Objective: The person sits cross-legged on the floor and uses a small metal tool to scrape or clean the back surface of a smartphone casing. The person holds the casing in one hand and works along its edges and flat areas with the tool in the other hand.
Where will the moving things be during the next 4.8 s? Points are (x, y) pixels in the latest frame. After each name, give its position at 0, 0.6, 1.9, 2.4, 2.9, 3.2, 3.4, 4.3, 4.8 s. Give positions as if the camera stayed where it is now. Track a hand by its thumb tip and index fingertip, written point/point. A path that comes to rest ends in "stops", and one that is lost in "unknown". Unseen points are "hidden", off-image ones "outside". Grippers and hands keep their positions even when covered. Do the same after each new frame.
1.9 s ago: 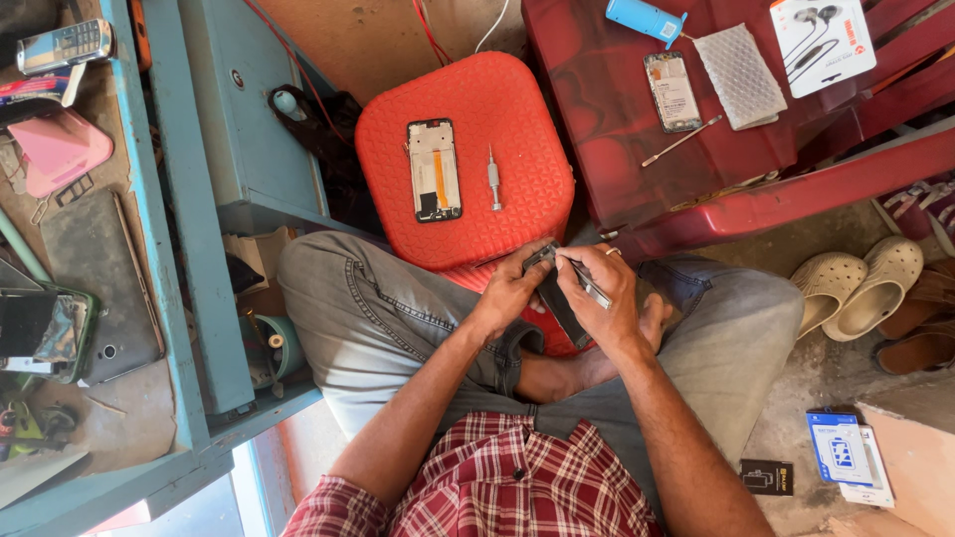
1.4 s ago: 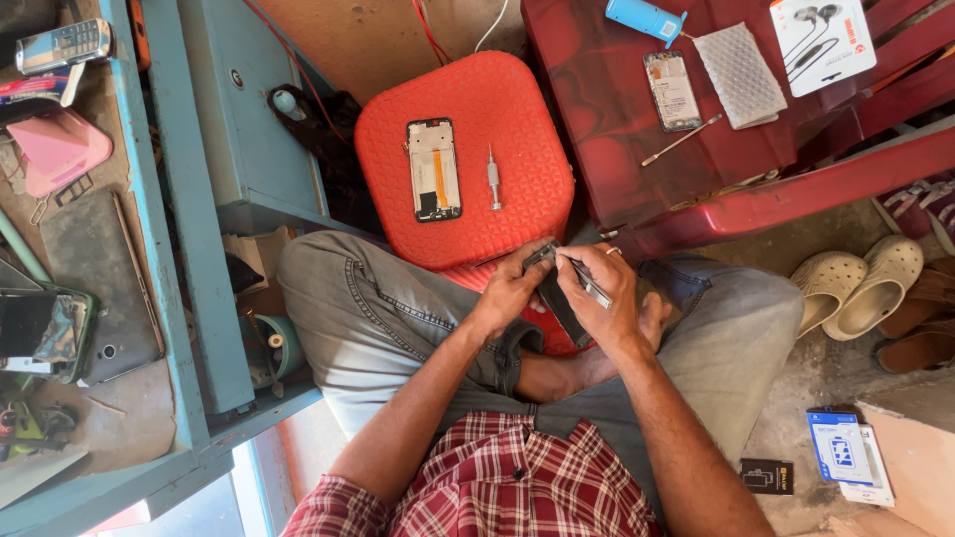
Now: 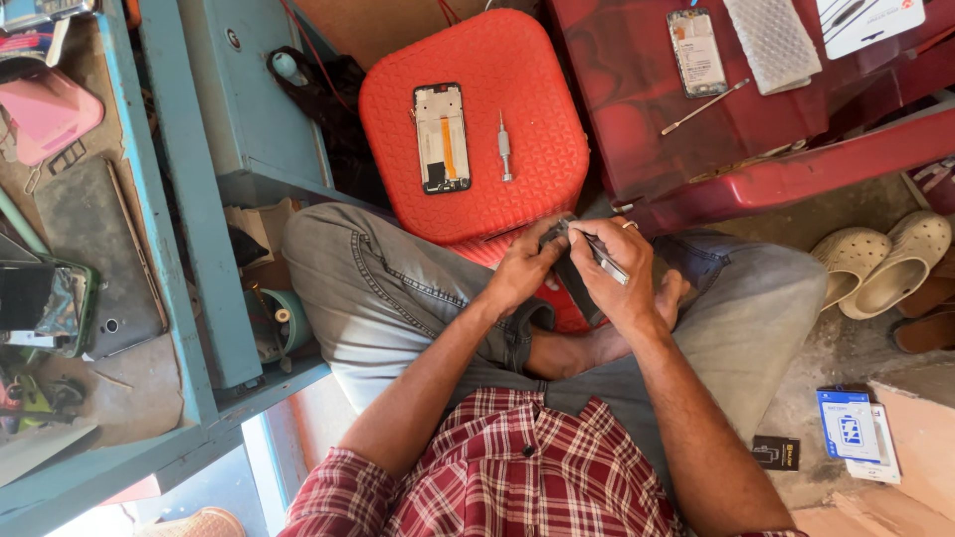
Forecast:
small flat metal scraper knife: (600, 255) (605, 257) (613, 254) (617, 255) (602, 259) (598, 262) (605, 259) (591, 275) (620, 252)
right hand: (573, 233)/(578, 223) (577, 233)/(580, 221) (586, 228)/(589, 216) (587, 228)/(591, 215) (574, 236)/(577, 223) (572, 239)/(573, 227) (577, 234)/(579, 222) (559, 252)/(561, 242) (592, 228)/(597, 217)

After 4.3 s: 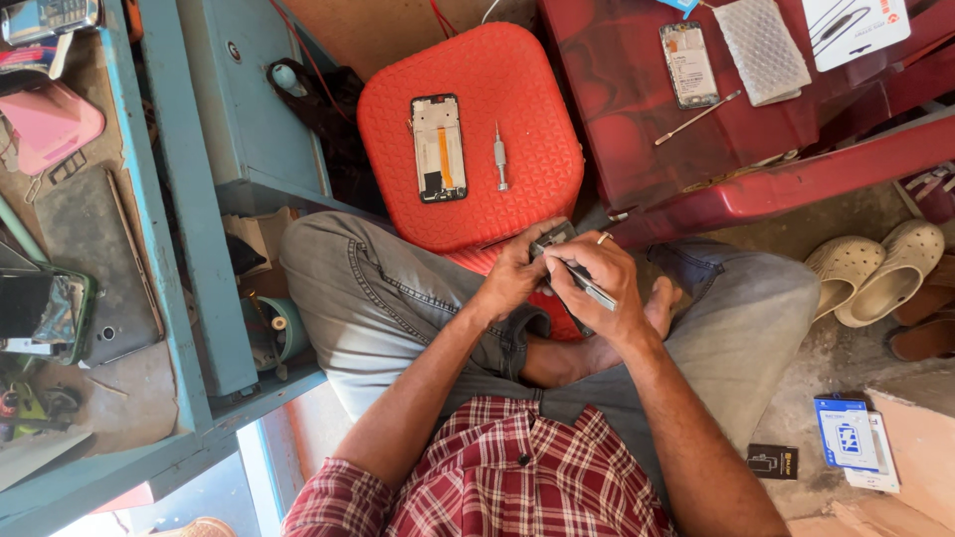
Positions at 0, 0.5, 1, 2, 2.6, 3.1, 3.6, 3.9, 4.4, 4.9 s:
dark grey smartphone casing: (569, 279) (571, 278) (571, 276) (585, 234) (594, 238) stops
small flat metal scraper knife: (583, 282) (612, 259) (608, 262) (597, 263) stops
left hand: (554, 254)/(560, 223) (558, 249)/(564, 224) (556, 243)/(563, 218) (555, 256)/(558, 230) (556, 259)/(567, 228) (560, 252)/(567, 228) (560, 251)/(569, 228) (562, 251)/(570, 227) (561, 250)/(570, 228) (565, 255)/(573, 238)
right hand: (552, 259)/(553, 249) (583, 236)/(588, 225) (587, 238)/(589, 226) (571, 240)/(576, 225) stops

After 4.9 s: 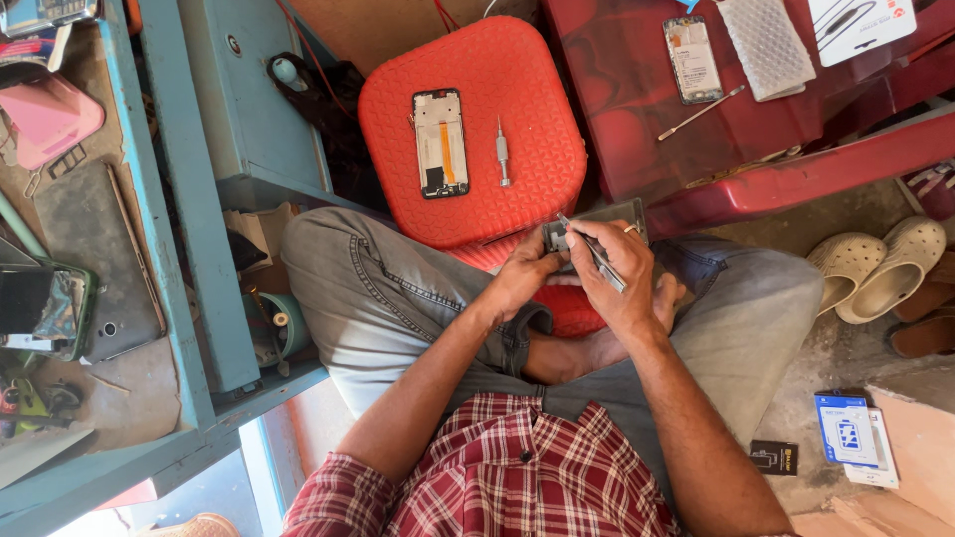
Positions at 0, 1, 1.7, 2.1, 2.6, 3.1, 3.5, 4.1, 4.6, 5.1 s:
small flat metal scraper knife: (597, 257) (593, 257) (595, 257) (596, 256) (613, 250) (615, 247) (627, 245) (642, 248) (651, 245) (652, 246)
left hand: (567, 251)/(575, 234) (567, 256)/(579, 240) (563, 254)/(579, 239) (562, 252)/(580, 237) (559, 250)/(573, 228) (563, 248)/(574, 230) (558, 248)/(572, 209) (556, 236)/(569, 208) stops
right hand: (569, 238)/(575, 222) (568, 238)/(572, 224) (567, 239)/(570, 224) (570, 239)/(574, 223) (589, 226)/(595, 211) (590, 226)/(595, 210) (603, 221)/(609, 204) (620, 216)/(624, 206) (633, 212)/(638, 201) (633, 209)/(639, 200)

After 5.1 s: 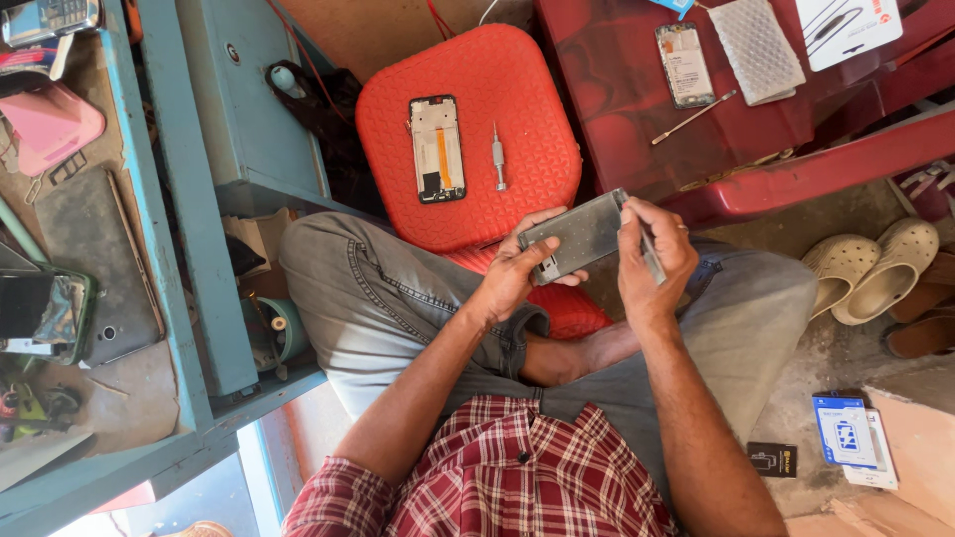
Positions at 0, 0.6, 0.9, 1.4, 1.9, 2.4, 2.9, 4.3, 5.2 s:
dark grey smartphone casing: (576, 237) (571, 239) (569, 238) (571, 238) (570, 234) (568, 234) (570, 236) (505, 399) (519, 355)
small flat metal scraper knife: (646, 248) (631, 249) (631, 248) (634, 248) (612, 253) (615, 252) (621, 253) (516, 413) (539, 384)
left hand: (553, 241)/(564, 212) (550, 241)/(560, 212) (548, 242)/(559, 215) (549, 243)/(560, 214) (546, 244)/(552, 215) (546, 242)/(555, 213) (548, 245)/(556, 216) (509, 403)/(513, 372) (504, 359)/(509, 332)
right hand: (627, 211)/(633, 202) (606, 219)/(611, 207) (610, 213)/(616, 203) (612, 215)/(616, 205) (590, 227)/(595, 214) (590, 223)/(592, 209) (596, 221)/(600, 209) (501, 398)/(505, 400) (522, 368)/(525, 360)

